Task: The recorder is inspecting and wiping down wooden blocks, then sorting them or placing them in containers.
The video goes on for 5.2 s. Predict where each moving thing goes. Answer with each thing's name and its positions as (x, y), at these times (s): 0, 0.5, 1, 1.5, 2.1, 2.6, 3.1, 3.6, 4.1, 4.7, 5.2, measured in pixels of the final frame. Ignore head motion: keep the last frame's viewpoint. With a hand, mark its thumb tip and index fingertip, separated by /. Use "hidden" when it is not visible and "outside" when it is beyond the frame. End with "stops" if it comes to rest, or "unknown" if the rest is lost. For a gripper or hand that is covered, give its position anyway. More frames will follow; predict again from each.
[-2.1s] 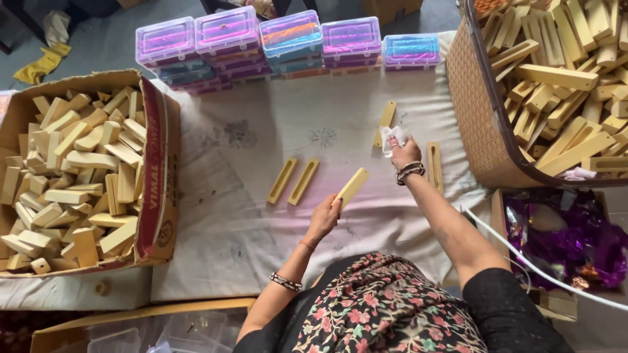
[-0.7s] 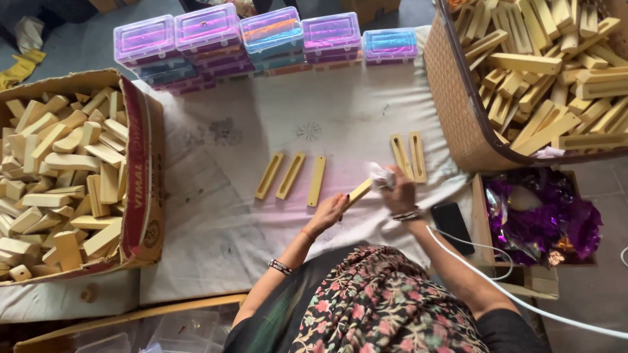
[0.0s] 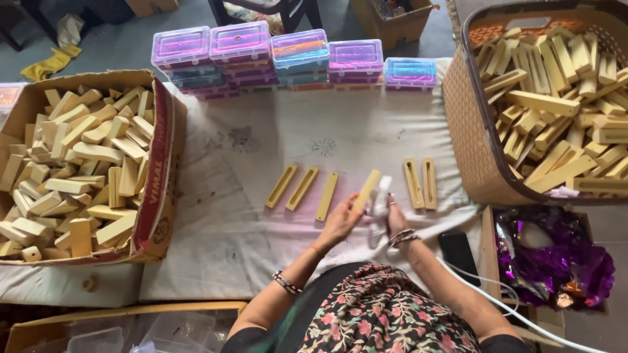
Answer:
slotted wooden block: (366, 191) (357, 215) (248, 183) (348, 202) (358, 230) (365, 214) (345, 232) (334, 220) (346, 221) (341, 184) (340, 183)
rounded slotted wooden block: (429, 183) (429, 183) (429, 183) (429, 183) (429, 183) (429, 183) (429, 183) (429, 183) (429, 183) (429, 183) (413, 183)
white wiping cloth: (380, 204) (414, 204) (464, 201) (381, 196) (371, 204) (360, 210) (357, 231) (378, 205) (354, 211) (410, 188) (408, 188)
left hand: (362, 211)/(360, 197) (346, 226)/(351, 221) (253, 187)/(257, 190) (339, 208)/(342, 214) (360, 229)/(360, 235) (370, 241)/(363, 230) (344, 236)/(338, 232) (323, 227)/(325, 227) (349, 216)/(350, 219) (346, 207)/(336, 197) (277, 193)/(272, 187)
right hand: (392, 193)/(375, 196) (421, 180)/(411, 189) (500, 163)/(482, 179) (398, 167)/(388, 170) (372, 205)/(374, 204) (363, 204)/(358, 215) (361, 242)/(355, 233) (380, 216)/(376, 213) (360, 207)/(362, 203) (406, 202)/(421, 182) (412, 204)/(419, 186)

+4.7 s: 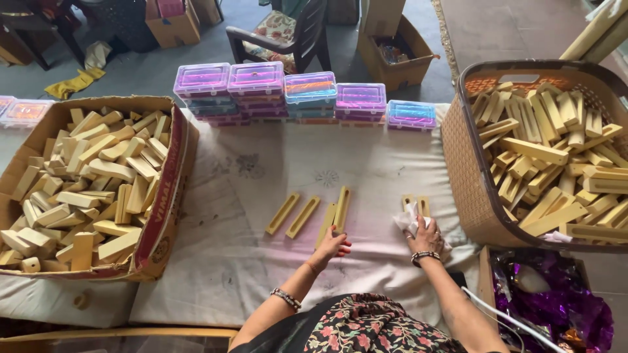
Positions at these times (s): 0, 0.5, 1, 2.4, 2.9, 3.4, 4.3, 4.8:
rounded slotted wooden block: (409, 211) (401, 211) hidden (365, 251) (293, 219) (343, 236) (335, 230) (278, 199)
rounded slotted wooden block: (425, 212) (411, 214) hidden (355, 258) stops
white wiping cloth: (408, 220) (406, 220) (366, 246) (371, 226) (414, 241) (390, 232) (411, 247) (416, 230)
left hand: (344, 234)/(335, 225) (278, 217)/(273, 210) (345, 242)/(347, 241) (353, 256)/(352, 270) (288, 224)/(301, 220) (332, 237)/(343, 242) (330, 231)/(342, 235) (273, 205)/(286, 203)
right hand: (404, 233)/(419, 214) (410, 236)/(417, 218) (373, 259)/(366, 244) (381, 231)/(386, 225) (404, 255)/(410, 231) (399, 230)/(395, 226) (409, 251)/(411, 229) (420, 231)/(416, 221)

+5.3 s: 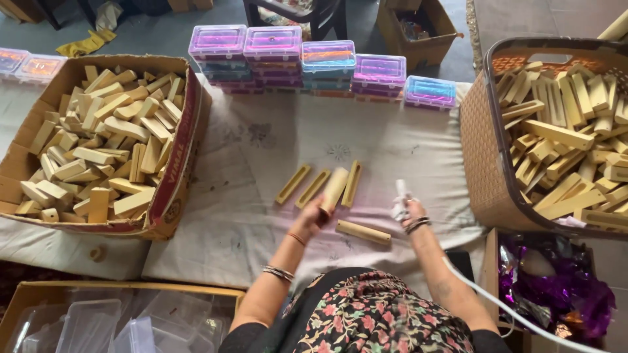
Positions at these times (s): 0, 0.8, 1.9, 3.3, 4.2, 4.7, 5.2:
rounded slotted wooden block: (333, 192) (359, 204) (378, 190) (378, 190) (378, 190) (382, 183) (375, 221)
rounded slotted wooden block: (363, 232) (363, 232) (369, 241) (376, 212) (375, 191) (395, 179) (383, 221)
white wiping cloth: (400, 203) (407, 226) (386, 248) (381, 218) (417, 199) (418, 211) (421, 214)
left hand: (320, 195)/(328, 196) (348, 213)/(354, 221) (351, 247)/(351, 235) (369, 238)/(366, 230) (358, 217)/(352, 207) (374, 199)/(369, 190) (363, 234)/(360, 222)
right hand: (404, 196)/(401, 193) (407, 224)/(409, 221) (391, 250)/(385, 240) (369, 219)/(367, 224) (406, 208)/(416, 200) (418, 227)/(427, 204) (422, 228)/(428, 208)

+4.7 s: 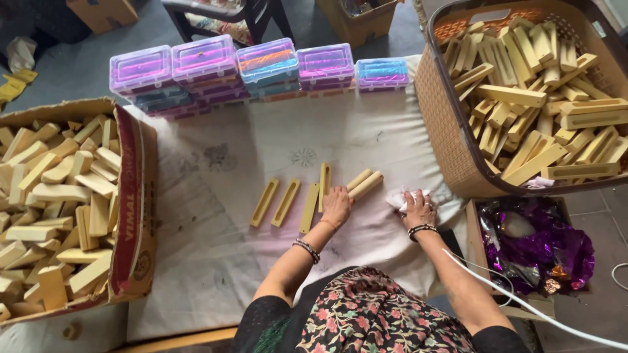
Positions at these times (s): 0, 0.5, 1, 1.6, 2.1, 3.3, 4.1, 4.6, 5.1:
wooden block with small holes: (309, 208) (309, 208) (309, 208) (309, 208) (309, 208) (312, 202) (279, 201) stops
slotted wooden block: (324, 186) (324, 186) (324, 186) (324, 186) (324, 186) (325, 190) (292, 184) stops
rounded slotted wooden block: (356, 181) (358, 225) (346, 238) (341, 235) (377, 226) (370, 218) (370, 190) (366, 197) (366, 202)
rounded slotted wooden block: (365, 186) (364, 234) (350, 247) (345, 251) (339, 238) (368, 224) (365, 193) (363, 201) (365, 211)
white wiping cloth: (399, 199) (403, 202) (426, 181) (425, 187) stops
left hand: (353, 201)/(345, 192) (348, 241)/(342, 230) (335, 256)/(333, 237) (332, 248)/(330, 233) (325, 247)/(329, 232) (325, 219)/(327, 203) (317, 246)/(317, 229) (317, 243)/(318, 229) (316, 238)/(316, 223)
right hand: (402, 216)/(407, 191) (406, 216)/(408, 195) (417, 186)/(429, 168) (365, 242)/(357, 236) (395, 233)/(391, 222) (386, 229)/(385, 214) (375, 206)/(376, 196) (376, 209)/(376, 198) (375, 217)/(378, 196)

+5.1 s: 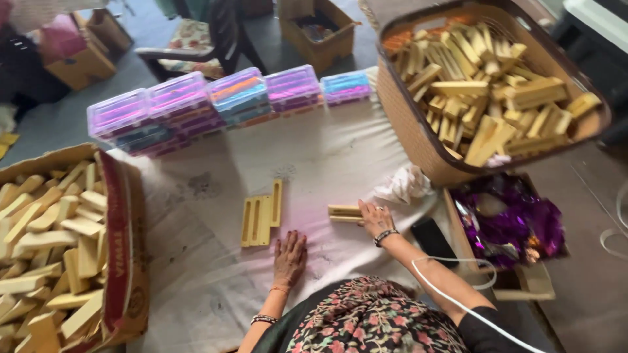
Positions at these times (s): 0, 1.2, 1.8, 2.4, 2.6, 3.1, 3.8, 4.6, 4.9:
purple and silver foil sheet: hidden hidden (519, 212) (522, 222) (526, 219) (531, 222) (575, 284) (493, 237) (444, 221)
left hand: (305, 250)/(304, 236) (420, 218)/(424, 199) (488, 226)/(503, 201) (472, 219)/(483, 202) (476, 217)/(493, 197) (469, 216)/(497, 203) (482, 227)/(506, 200) (507, 228)/(512, 200) (434, 220)/(443, 208)
right hand: (360, 223)/(360, 202) (548, 252)/(554, 251) (526, 227)/(533, 227) (548, 221)/(547, 222) (558, 218)/(551, 222) (565, 219)/(564, 218) (604, 252)/(598, 247) (527, 213)/(518, 197) (483, 201)/(479, 197)

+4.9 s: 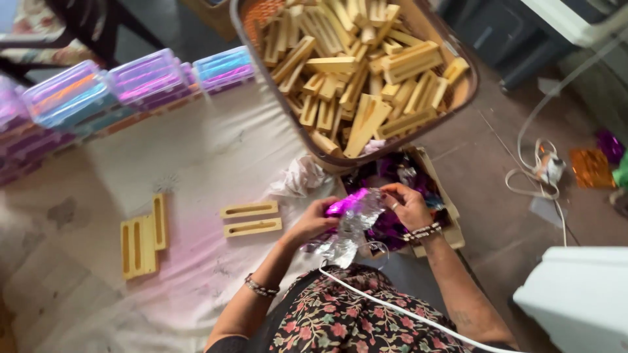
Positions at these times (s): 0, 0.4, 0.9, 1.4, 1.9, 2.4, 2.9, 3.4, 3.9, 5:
slotted wooden block: (127, 250) (127, 250) (127, 250) (127, 250) (127, 250) (127, 250) (113, 255) stops
slotted wooden block: (137, 247) (137, 247) (137, 247) (137, 247) (137, 247) (137, 247) (123, 247) (122, 252) stops
wooden block with small holes: (148, 244) (148, 244) (148, 244) (148, 244) (148, 244) (148, 244) (135, 241) (133, 248) stops
slotted wooden block: (159, 222) (159, 222) (159, 222) (159, 222) (159, 222) (159, 222) (144, 223) (137, 226) stops
rounded slotted wooden block: (249, 209) (249, 209) (249, 209) (249, 209) (249, 209) (249, 209) (249, 209) (243, 219) (246, 223) (251, 223)
rounded slotted wooden block: (252, 227) (252, 227) (252, 227) (252, 227) (252, 227) (252, 227) (252, 227) (242, 237) (243, 236) (249, 228)
purple and silver foil sheet: (349, 222) (256, 186) (238, 215) (204, 246) (195, 243) (203, 239) (209, 240) (205, 237) (203, 222) (203, 224)
left hand: (340, 222)/(348, 208) (267, 197)/(267, 192) (245, 226)/(246, 222) (205, 249)/(207, 243) (182, 235)/(204, 230) (169, 246)/(162, 232) (161, 243)/(150, 229) (214, 260)/(203, 239) (208, 249)/(207, 230) (216, 255)/(204, 230)
right hand: (385, 195)/(381, 191) (383, 220)/(381, 224) (294, 278)/(284, 271) (217, 239)/(219, 227) (196, 250)/(194, 233) (210, 259)/(209, 236) (210, 259)/(208, 237) (244, 235)/(244, 214) (256, 243)/(252, 230) (262, 230)/(258, 213)

